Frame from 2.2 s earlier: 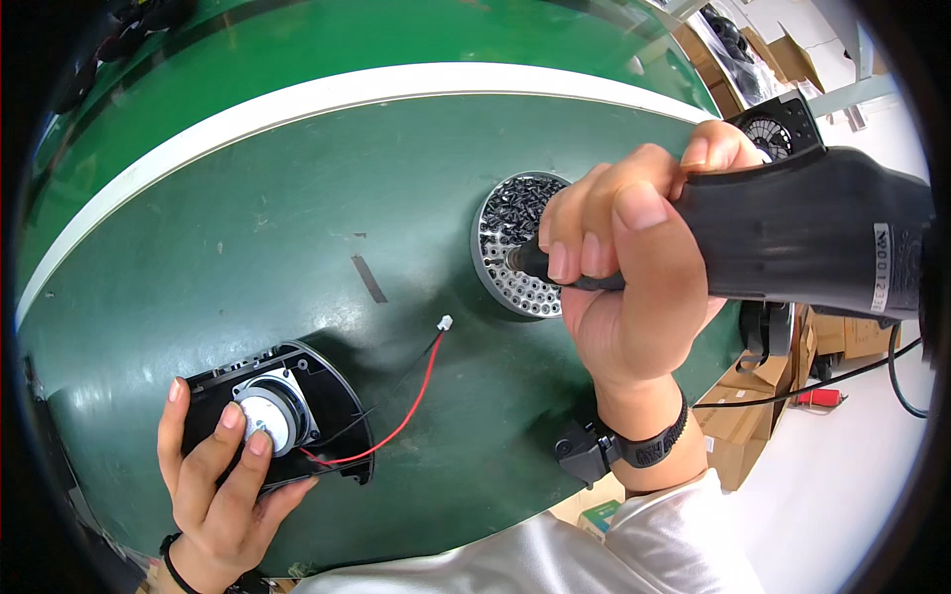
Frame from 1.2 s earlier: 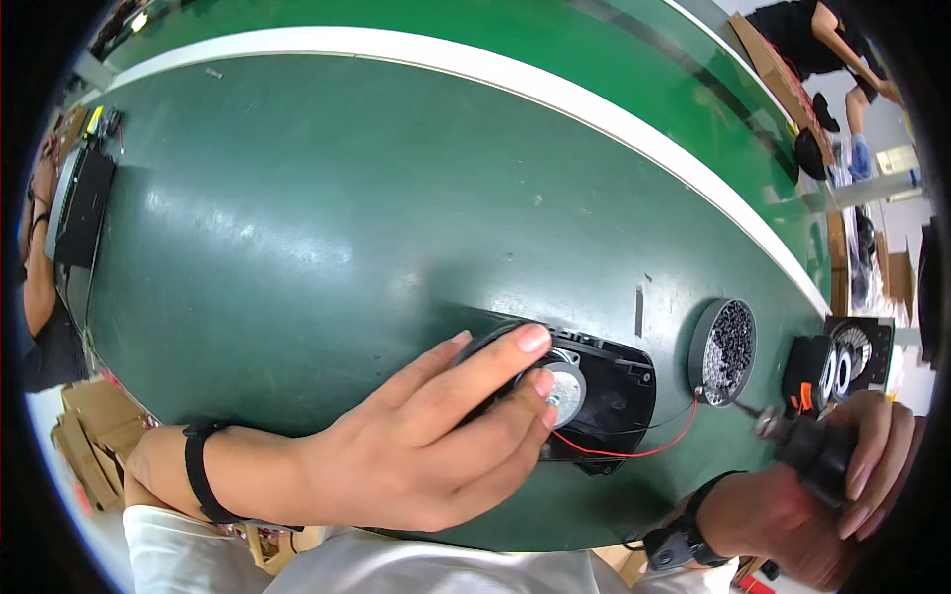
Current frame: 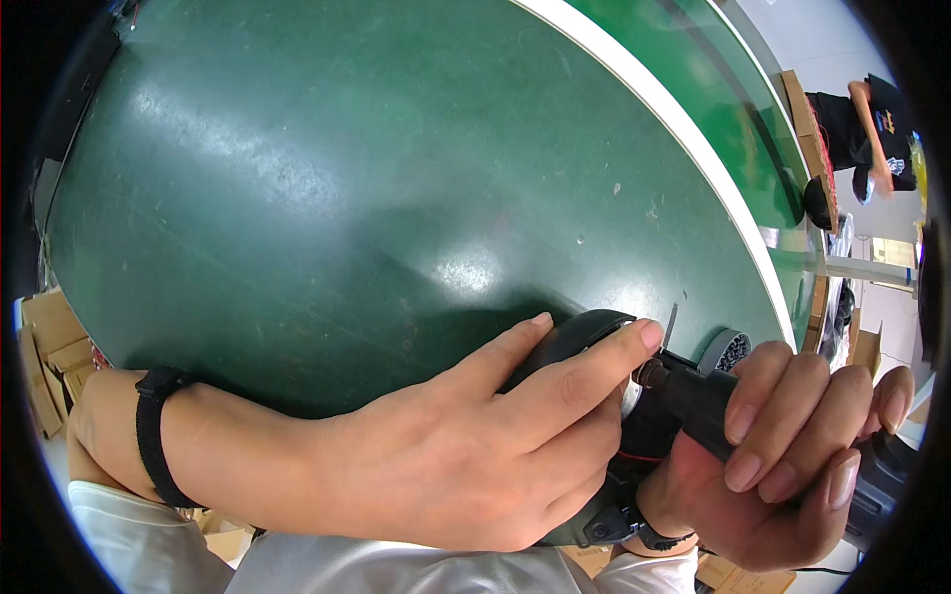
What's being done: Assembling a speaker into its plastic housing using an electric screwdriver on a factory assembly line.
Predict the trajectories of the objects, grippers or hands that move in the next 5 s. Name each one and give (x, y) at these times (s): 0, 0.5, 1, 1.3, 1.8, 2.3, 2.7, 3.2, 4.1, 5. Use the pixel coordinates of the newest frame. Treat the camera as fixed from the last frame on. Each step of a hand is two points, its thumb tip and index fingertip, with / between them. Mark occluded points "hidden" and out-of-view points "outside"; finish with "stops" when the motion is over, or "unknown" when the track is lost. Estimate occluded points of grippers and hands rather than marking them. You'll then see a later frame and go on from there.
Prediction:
black electric screwdriver: (788, 438) (786, 450) (765, 555) (855, 468) (865, 475) (860, 473) (861, 454) (874, 441) (865, 459) (865, 459)
black plastic housing with speaker: (612, 386) (612, 382) (612, 419) (582, 379) (759, 362) hidden outside hidden hidden hidden
left hand: (581, 442)/(583, 420) (573, 446)/(579, 423) (574, 501)/(580, 486) (543, 441)/(571, 413) (523, 355)/(534, 235) outside outside outside (600, 103)/(599, 95) (608, 115)/(608, 109)
right hand: (847, 470)/(879, 398) (848, 462)/(876, 402) (778, 564)/(835, 512) (811, 412)/(839, 354) (870, 445)/(878, 413) (863, 451)/(866, 422) (852, 412)/(867, 408) (872, 493)/(877, 373) (866, 505)/(879, 405) unknown

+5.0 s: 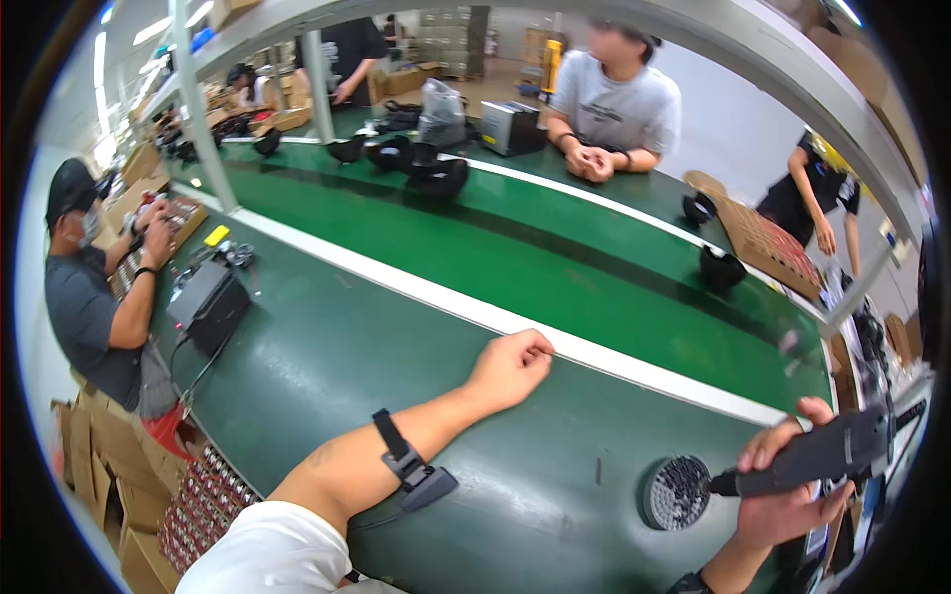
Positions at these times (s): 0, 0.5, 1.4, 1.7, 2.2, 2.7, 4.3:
black electric screwdriver: (810, 456) (814, 448) (826, 440) (827, 445) (832, 447) (825, 452) (820, 450)
right hand: (850, 477)/(809, 394) (853, 475)/(806, 392) (835, 489)/(792, 406) (821, 501)/(767, 413) (836, 497)/(773, 415) (832, 499)/(769, 416) (843, 491)/(793, 424)

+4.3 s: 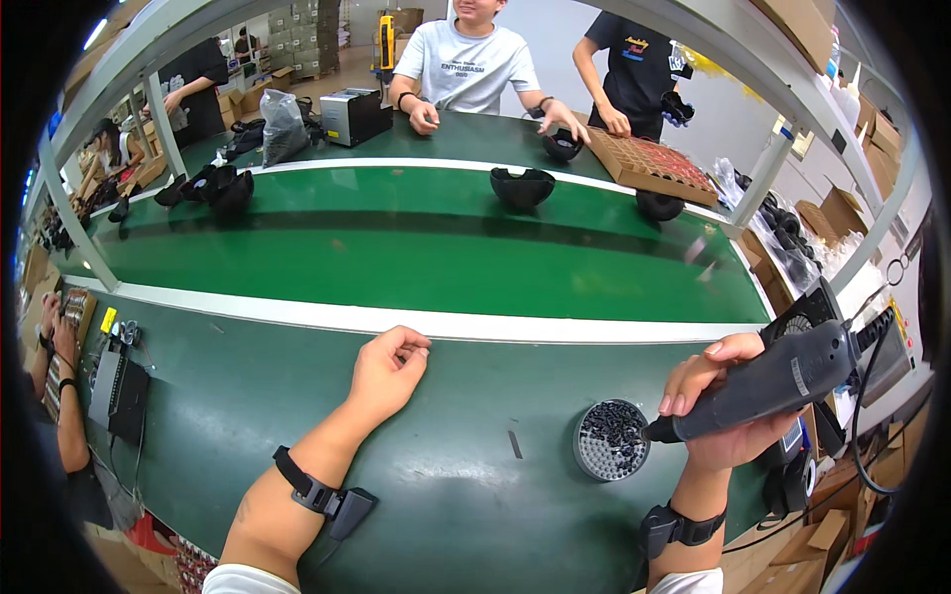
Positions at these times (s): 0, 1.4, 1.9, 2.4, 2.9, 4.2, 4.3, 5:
black electric screwdriver: (761, 385) (785, 397) stops
left hand: (423, 353)/(425, 346) (443, 337)/(442, 331) (439, 341)/(440, 335) (429, 341)/(429, 335) (428, 338)/(428, 331) (427, 346)/(430, 341) stops
right hand: (807, 413)/(718, 351) (736, 592)/(712, 593) outside outside outside (671, 284)/(684, 274) (668, 278)/(683, 266) (668, 257)/(677, 240)

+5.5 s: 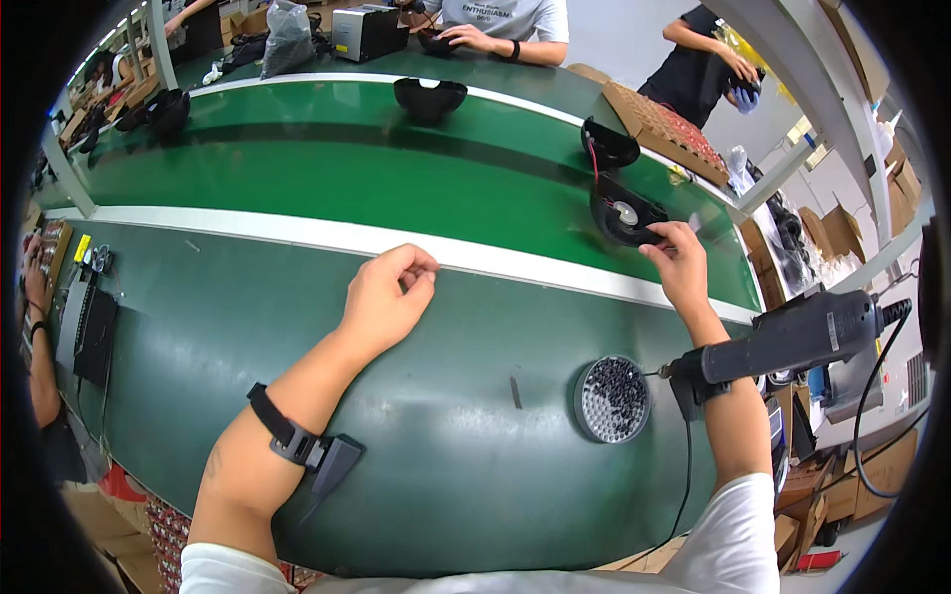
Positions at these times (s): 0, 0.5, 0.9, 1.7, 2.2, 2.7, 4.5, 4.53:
black plastic housing with speaker: (627, 214) (510, 351) (503, 369) (478, 427) stops
left hand: (431, 280)/(431, 270) (487, 393)/(490, 291) (473, 378)/(484, 283) (455, 468)/(458, 369) (464, 481)/(472, 394) unknown
right hand: (645, 252)/(652, 230) (560, 375)/(557, 351) (568, 383)/(545, 332) (504, 452)/(519, 411) (493, 467)/(513, 415) (492, 465)/(511, 413) (511, 457)/(508, 418) (509, 455)/(508, 412)

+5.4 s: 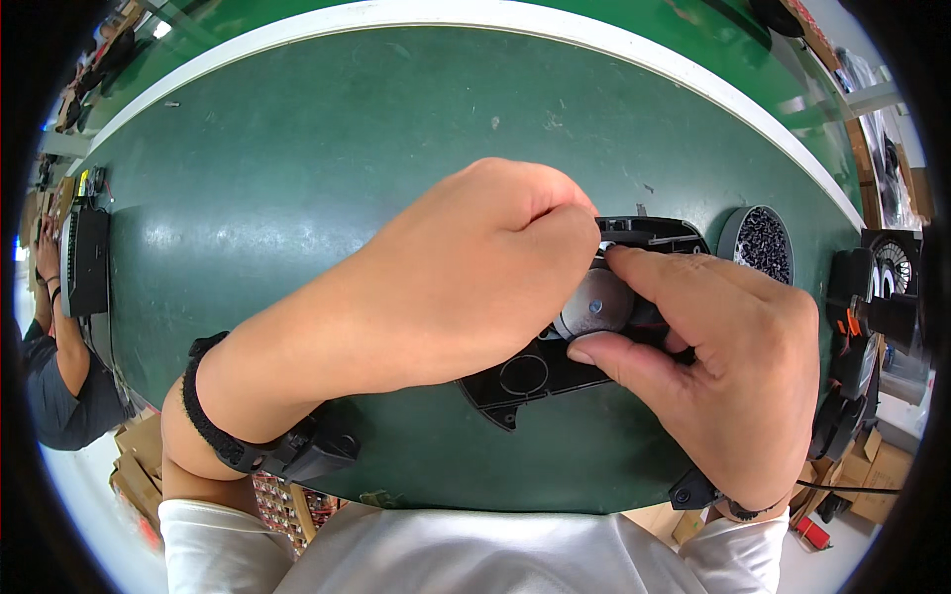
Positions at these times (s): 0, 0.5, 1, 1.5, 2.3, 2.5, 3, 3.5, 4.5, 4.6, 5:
black electric screwdriver: (895, 319) (895, 319) (895, 319) (895, 319) (917, 348) (895, 358) (882, 328) (883, 323) (839, 389) (834, 384) (824, 369)
black plastic housing with speaker: (587, 312) (590, 313) (588, 309) (586, 312) (565, 316) (560, 311) (546, 317) (555, 315) (595, 312) stops
left hand: (570, 231)/(578, 252) (579, 228)/(579, 254) (594, 314)/(587, 257) (587, 313)/(572, 249) (562, 318)/(567, 247) (561, 309)/(563, 244) (547, 325)/(546, 232) (551, 321)/(555, 235) (564, 309)/(565, 267) (563, 302)/(565, 263) (561, 300)/(559, 261)
right hand: (597, 358)/(629, 264) (599, 359)/(629, 267) (615, 347)/(634, 272) (733, 367)/(745, 313) unknown

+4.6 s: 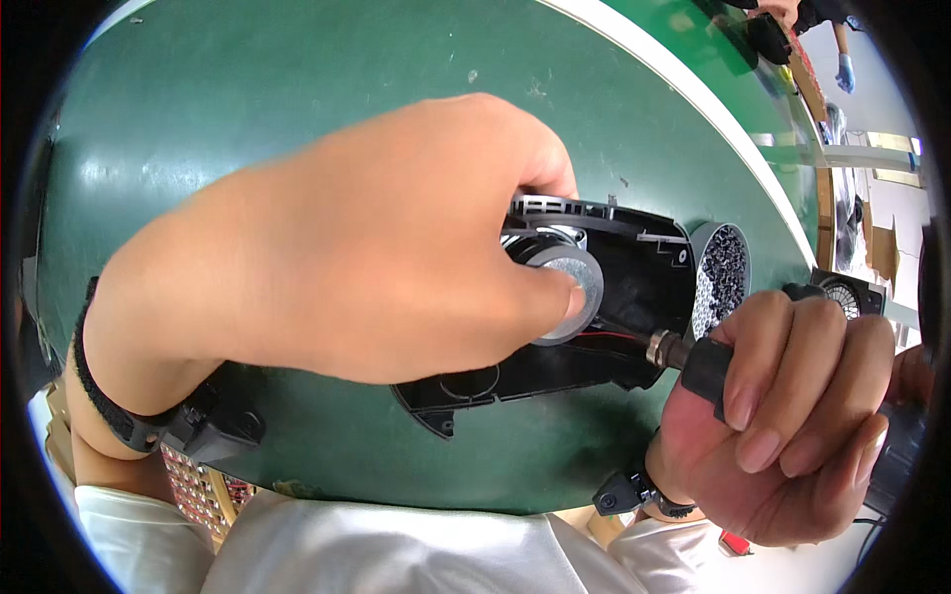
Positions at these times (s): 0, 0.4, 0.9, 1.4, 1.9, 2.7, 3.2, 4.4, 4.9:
black electric screwdriver: (817, 416) (806, 398) (814, 408) (815, 402) (823, 357) (809, 374) (803, 387) (844, 360) (841, 394)
black plastic housing with speaker: (553, 304) (549, 305) (543, 302) (542, 296) (543, 281) (552, 290) (554, 293) (513, 296) (515, 292)
left hand: (518, 288)/(524, 244) (516, 286)/(517, 241) (520, 280)/(524, 240) (533, 288)/(535, 244) (530, 268)/(540, 221) (528, 274)/(533, 235) (532, 284)/(531, 246) (514, 299)/(533, 216) (520, 303)/(535, 206)
right hand: (881, 437)/(859, 446) (872, 426)/(814, 463) (890, 430)/(833, 462) (867, 429)/(914, 366) (873, 357)/(904, 282) (853, 357)/(785, 391) (806, 383)/(872, 327) (827, 295)/(870, 272) (821, 359)/(857, 325)

